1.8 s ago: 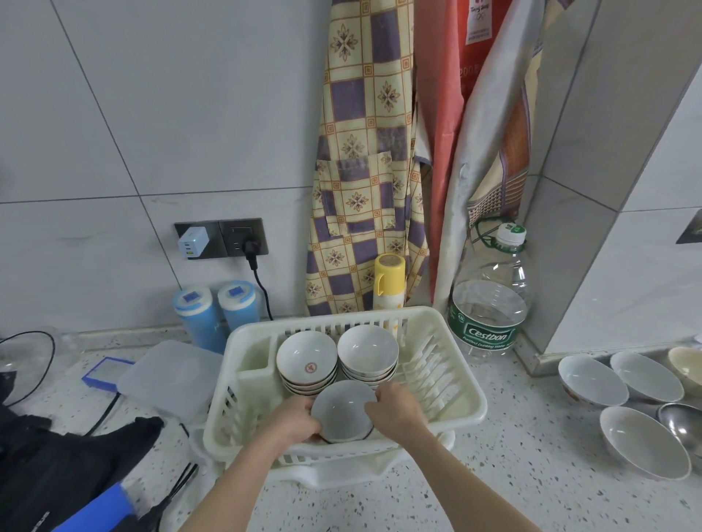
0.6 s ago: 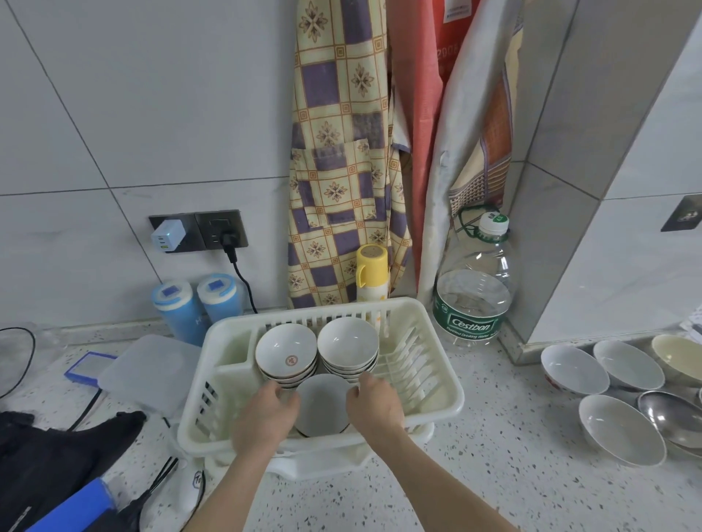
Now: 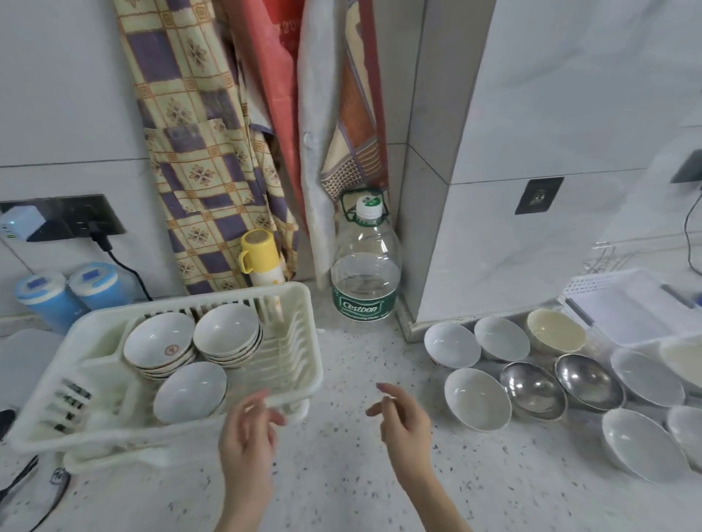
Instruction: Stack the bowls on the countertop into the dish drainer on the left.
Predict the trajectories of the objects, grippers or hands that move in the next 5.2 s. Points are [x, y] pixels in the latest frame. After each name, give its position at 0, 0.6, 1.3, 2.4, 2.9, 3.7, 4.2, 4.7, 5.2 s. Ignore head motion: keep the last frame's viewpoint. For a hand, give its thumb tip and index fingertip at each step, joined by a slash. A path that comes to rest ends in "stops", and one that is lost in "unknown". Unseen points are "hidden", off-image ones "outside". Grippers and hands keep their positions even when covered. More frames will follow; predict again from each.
off-white ceramic bowl: [477, 398] [479, 398] [425, 395] [246, 374] [74, 375] [115, 350] [120, 355] [127, 359] [141, 368]
white bowl with red flower pattern: [452, 344] [452, 344] [452, 344] [340, 326] [187, 372] [176, 391] [177, 394] [186, 393] [191, 397]
left hand: [260, 404]/[273, 398] [462, 413]/[446, 417] [410, 423]/[414, 414] [233, 415]/[235, 413] [68, 416]/[76, 407] [100, 384]/[112, 381] [104, 387]/[116, 381] [105, 388]/[119, 381] [117, 392]/[129, 391]
right hand: [385, 399]/[375, 385] [531, 421]/[517, 413] [483, 389]/[481, 390] [364, 350]/[353, 344] [217, 373]/[207, 378] [210, 382]/[208, 401] [212, 391]/[206, 402] [216, 395]/[223, 384] [210, 396]/[226, 379]

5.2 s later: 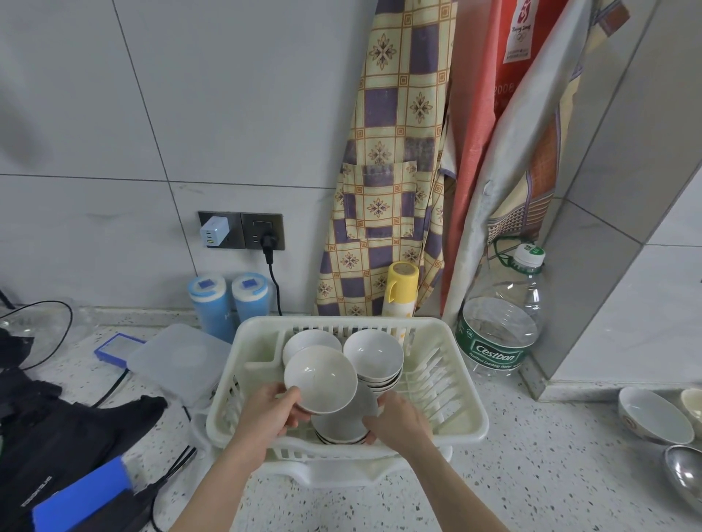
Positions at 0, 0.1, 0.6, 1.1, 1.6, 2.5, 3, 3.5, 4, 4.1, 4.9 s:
off-white ceramic bowl: [320, 380] [323, 383] [341, 399] [343, 404] [345, 407] [344, 407] [341, 406] [349, 408] stops
left hand: [295, 399]/[302, 400] [296, 400]/[304, 400] [313, 407]/[318, 410] [317, 414]/[313, 395] [317, 420]/[315, 395] [322, 420]/[316, 406] [312, 415]/[310, 426] [301, 392]/[300, 381] [453, 454]/[468, 437] [532, 476]/[544, 464] outside
right hand: [369, 420]/[376, 405] [363, 413]/[377, 403] [376, 413]/[379, 422] [380, 416]/[378, 425] [375, 408]/[372, 404] [375, 417]/[378, 414] [368, 418]/[373, 430] [393, 390]/[383, 389] [595, 435]/[582, 429] [654, 451]/[641, 446] outside

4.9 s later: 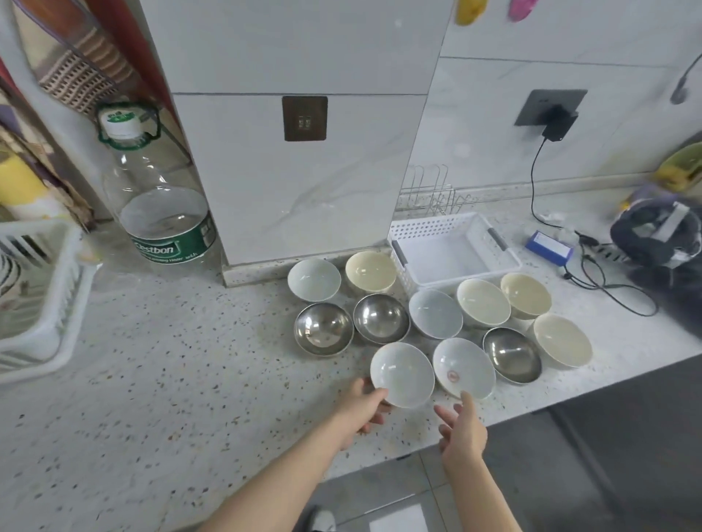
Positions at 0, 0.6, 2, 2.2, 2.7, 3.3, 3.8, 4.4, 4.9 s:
plain white ceramic bowl: [403, 375] [374, 377] outside outside outside outside outside outside outside
white bowl with red emblem: [464, 369] [456, 374] outside outside outside outside outside outside outside
left hand: [384, 390]/[379, 384] [346, 397]/[355, 393] outside outside outside outside outside outside outside
right hand: [461, 393]/[450, 403] [453, 406]/[446, 403] outside outside [21, 314]/[24, 312] [29, 319]/[39, 319] [1, 345]/[40, 316] outside/[13, 292] outside/[10, 279]

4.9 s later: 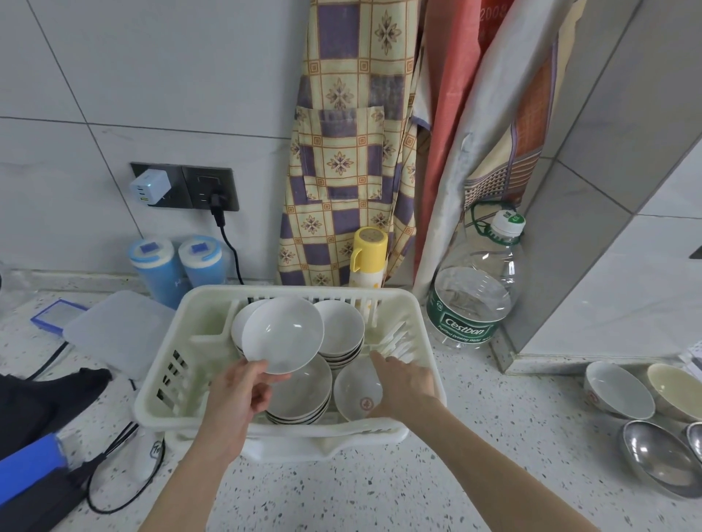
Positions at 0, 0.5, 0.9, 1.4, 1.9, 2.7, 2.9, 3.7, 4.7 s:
plain white ceramic bowl: [282, 335] [290, 338] [351, 357] [379, 375] [372, 383] [369, 385] stops
pale greenish-white bowl: [619, 390] [619, 390] [619, 390] [619, 390] [619, 390] [619, 390] [619, 390] [619, 390] [601, 388]
left hand: [265, 363]/[277, 361] [273, 365]/[280, 365] [321, 373]/[328, 378] [352, 383]/[356, 386] [341, 404]/[351, 412] [348, 415]/[356, 422] [349, 410]/[349, 399] [581, 409]/[585, 413] [588, 404]/[591, 407]
right hand: [363, 404]/[373, 342] [367, 387]/[379, 347] [395, 337]/[386, 344] [417, 371]/[410, 371] [418, 379]/[407, 372] [401, 375]/[400, 371] [401, 367]/[402, 377] outside outside

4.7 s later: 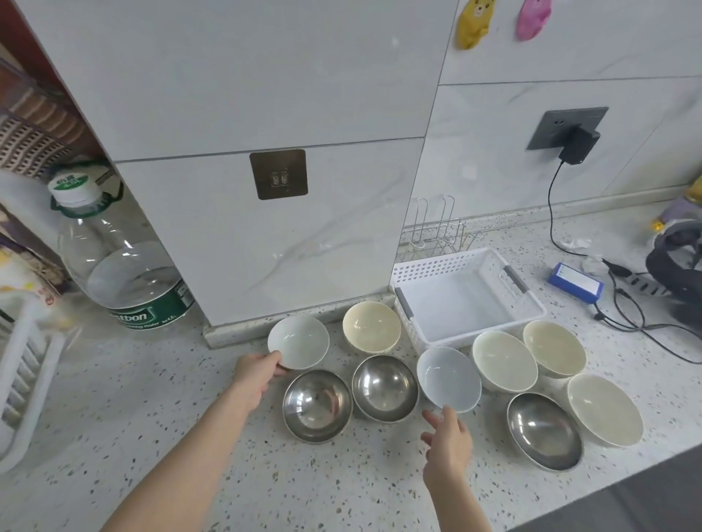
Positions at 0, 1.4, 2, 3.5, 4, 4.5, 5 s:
pale greenish-white bowl: [298, 342] outside outside outside outside outside outside
pale bluish-white bowl: [449, 378] [217, 363] outside outside outside hidden hidden
left hand: [278, 363]/[281, 365] outside outside outside outside outside outside
right hand: [446, 409]/[443, 408] [215, 415]/[201, 426] outside outside outside outside outside

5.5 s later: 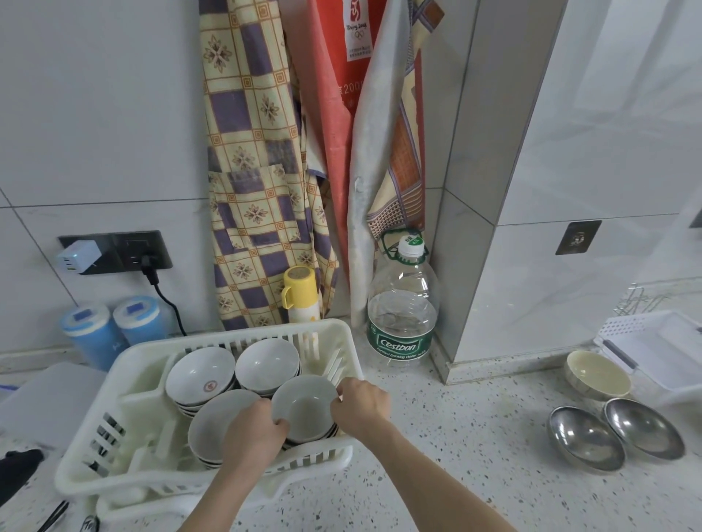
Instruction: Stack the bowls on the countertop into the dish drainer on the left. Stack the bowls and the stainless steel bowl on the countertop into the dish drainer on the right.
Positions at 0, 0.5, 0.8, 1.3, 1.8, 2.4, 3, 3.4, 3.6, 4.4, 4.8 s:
cream ceramic bowl: hidden hidden outside outside outside outside outside outside outside [633, 358] [630, 349]
cream ceramic bowl: hidden hidden hidden outside outside outside outside outside outside [635, 342] [629, 342]
left hand: [278, 418]/[273, 424] [282, 414]/[278, 409] [290, 426]/[278, 401] [490, 479]/[497, 469] [695, 462]/[694, 459] outside outside outside outside [655, 371]/[658, 370] [649, 361]/[654, 363]
right hand: [344, 398]/[339, 394] [335, 392]/[339, 395] [349, 395]/[337, 392] [545, 451]/[531, 442] outside outside outside outside outside [661, 350]/[656, 353] [653, 346]/[639, 351]

